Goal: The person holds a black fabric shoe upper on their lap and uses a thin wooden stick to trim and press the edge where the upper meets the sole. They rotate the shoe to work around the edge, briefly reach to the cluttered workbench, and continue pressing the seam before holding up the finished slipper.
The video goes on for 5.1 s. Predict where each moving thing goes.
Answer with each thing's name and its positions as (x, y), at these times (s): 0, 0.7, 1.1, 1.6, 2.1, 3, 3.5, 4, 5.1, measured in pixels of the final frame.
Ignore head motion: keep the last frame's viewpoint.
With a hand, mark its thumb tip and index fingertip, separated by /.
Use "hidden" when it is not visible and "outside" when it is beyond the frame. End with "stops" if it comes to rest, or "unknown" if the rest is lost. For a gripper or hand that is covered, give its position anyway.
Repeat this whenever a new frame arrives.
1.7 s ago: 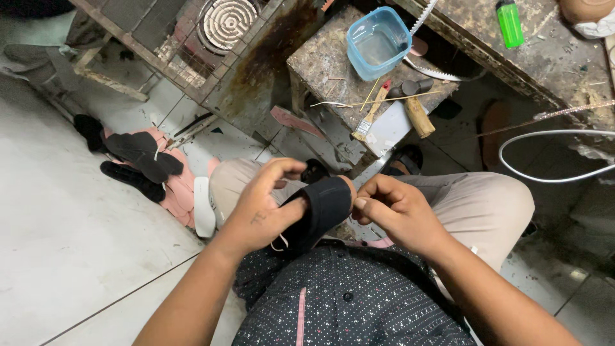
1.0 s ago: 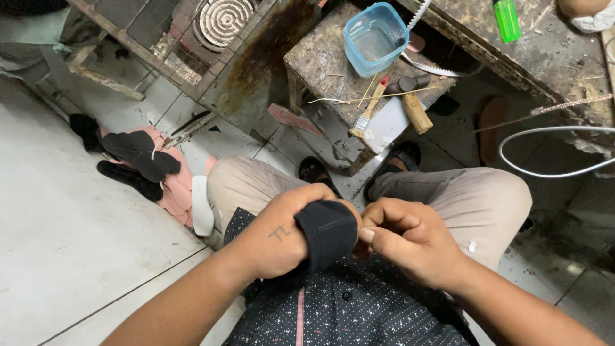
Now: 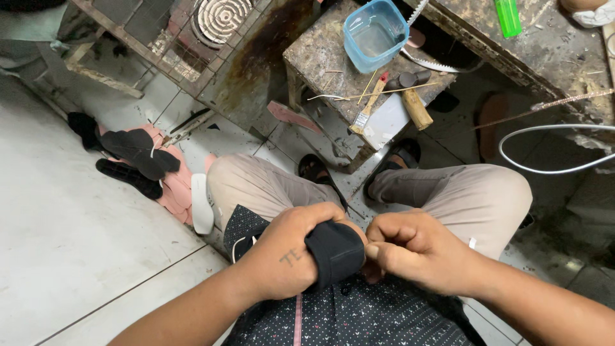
black loafer with tan sole: (330, 254) (325, 233) (322, 236) (328, 228) (325, 237) (390, 209) (391, 201) (387, 199) (332, 165)
left hand: (351, 256)/(349, 240) (329, 233)/(339, 217) (343, 229)/(349, 220) (333, 228)/(336, 203) (342, 239)/(344, 207) (358, 237)/(365, 190) (352, 235)/(360, 197) (354, 243)/(360, 204) (305, 165)/(330, 149)
right hand: (371, 247)/(381, 261) (368, 230)/(366, 238) (371, 227)/(367, 235) (366, 230)/(367, 232) (370, 231)/(375, 241) (394, 238)/(381, 229) (377, 244)/(370, 230) (387, 238)/(375, 229) (343, 244)/(358, 192)

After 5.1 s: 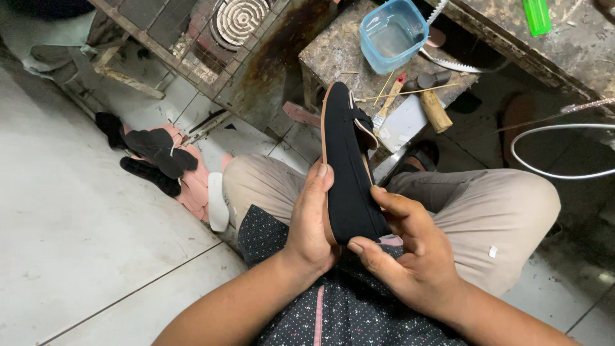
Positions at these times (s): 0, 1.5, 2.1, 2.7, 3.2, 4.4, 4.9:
black loafer with tan sole: (348, 168) (327, 230) (331, 229) (333, 233) (335, 233) (333, 241) (328, 222)
left hand: (321, 169)/(346, 152) (346, 232)/(343, 217) (350, 229)/(343, 210) (354, 233)/(345, 212) (357, 235)/(346, 214) (353, 242)/(350, 222) (347, 230)/(308, 180)
right hand: (358, 249)/(374, 196) (369, 228)/(357, 214) (367, 229)/(358, 205) (370, 227)/(361, 214) (372, 229)/(362, 215) (371, 235)/(363, 224) (347, 269)/(350, 191)

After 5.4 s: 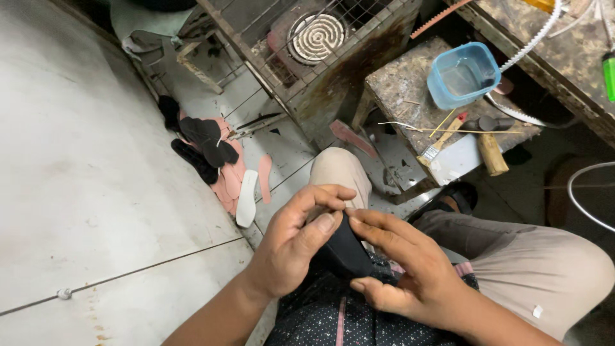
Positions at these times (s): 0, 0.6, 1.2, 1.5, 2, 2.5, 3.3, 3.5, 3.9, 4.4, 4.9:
black loafer with tan sole: (341, 250) (334, 239) (322, 248) (322, 248) (312, 247) (314, 250) (323, 263) (315, 257) (327, 244) (335, 200) (320, 193)
long thin wooden stick: (469, 132) (469, 132) (469, 132) (469, 132) (469, 132) (465, 130) (528, 100) (480, 115) (361, 216) (423, 196) (387, 204)
left hand: (329, 222)/(340, 208) (317, 206)/(333, 202) (306, 216)/(308, 207) (309, 218)/(301, 210) (292, 223)/(286, 214) (302, 210)/(315, 209) (323, 222)/(326, 228) (310, 211)/(321, 218) (300, 192)/(317, 200) (346, 229)/(316, 210) (358, 197)/(357, 189)
right hand: (359, 286)/(353, 223) (355, 271)/(347, 222) (342, 280)/(333, 234) (341, 285)/(333, 238) (423, 194)/(414, 181) (476, 135)/(482, 126) (470, 92)/(476, 91) (445, 138)/(434, 132) (354, 252)/(344, 204) (363, 222)/(380, 203) (366, 219)/(360, 207)

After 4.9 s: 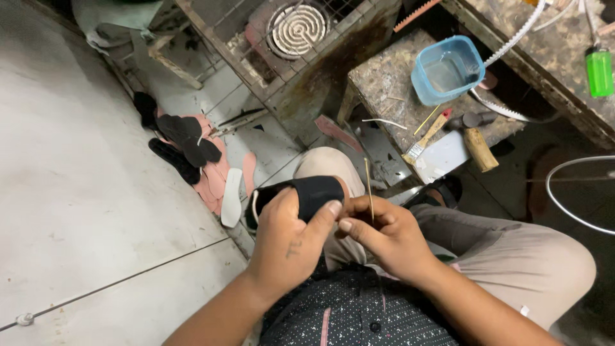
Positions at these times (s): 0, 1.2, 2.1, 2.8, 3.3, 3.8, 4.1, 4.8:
black loafer with tan sole: (300, 200) (301, 198) (297, 190) (291, 191) (288, 193) stops
long thin wooden stick: (371, 207) (444, 195) (506, 152) (494, 52) (531, 84) (442, 150) (438, 150) (423, 160)
left hand: (339, 205)/(337, 196) (364, 180)/(365, 179) (352, 173)/(352, 182) (356, 175)/(348, 182) (354, 175)/(346, 180) stops
right hand: (350, 224)/(343, 211) (389, 199)/(390, 186) (443, 155)/(438, 150) (466, 80)/(467, 74) (482, 94)/(481, 100) (394, 180)/(393, 173) (390, 182)/(389, 175) (379, 187)/(380, 178)

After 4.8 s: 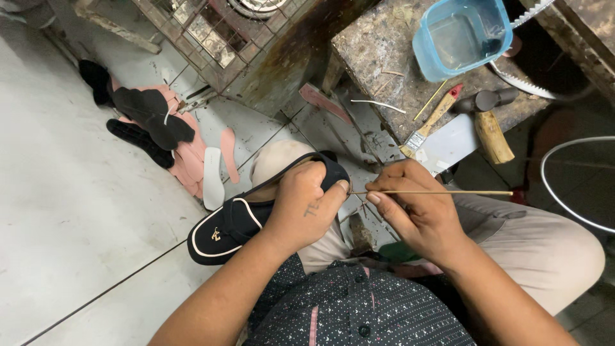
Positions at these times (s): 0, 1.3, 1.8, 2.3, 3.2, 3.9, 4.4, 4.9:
long thin wooden stick: (432, 192) (571, 13) (482, 163) (437, 176) (440, 175) (435, 173) (437, 177) (427, 174)
right hand: (373, 198)/(374, 187) (525, 49)/(521, 40) (405, 193)/(403, 182) (376, 197)/(376, 186) (378, 190)/(378, 180) (374, 188)/(375, 177) (372, 190)/(372, 179) (370, 185)/(374, 179)

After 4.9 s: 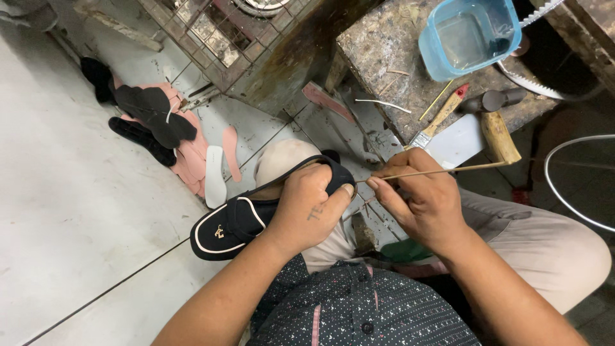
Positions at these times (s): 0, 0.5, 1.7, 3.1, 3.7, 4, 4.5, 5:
long thin wooden stick: (432, 173) (445, 174) (460, 175) (422, 187) (426, 186) stops
right hand: (375, 184)/(379, 177) (378, 189)/(382, 184) (390, 182)/(390, 177) (381, 192)/(371, 173) (378, 196)/(366, 178) (380, 199)/(365, 179) (380, 201)/(365, 182) (380, 204)/(365, 184)

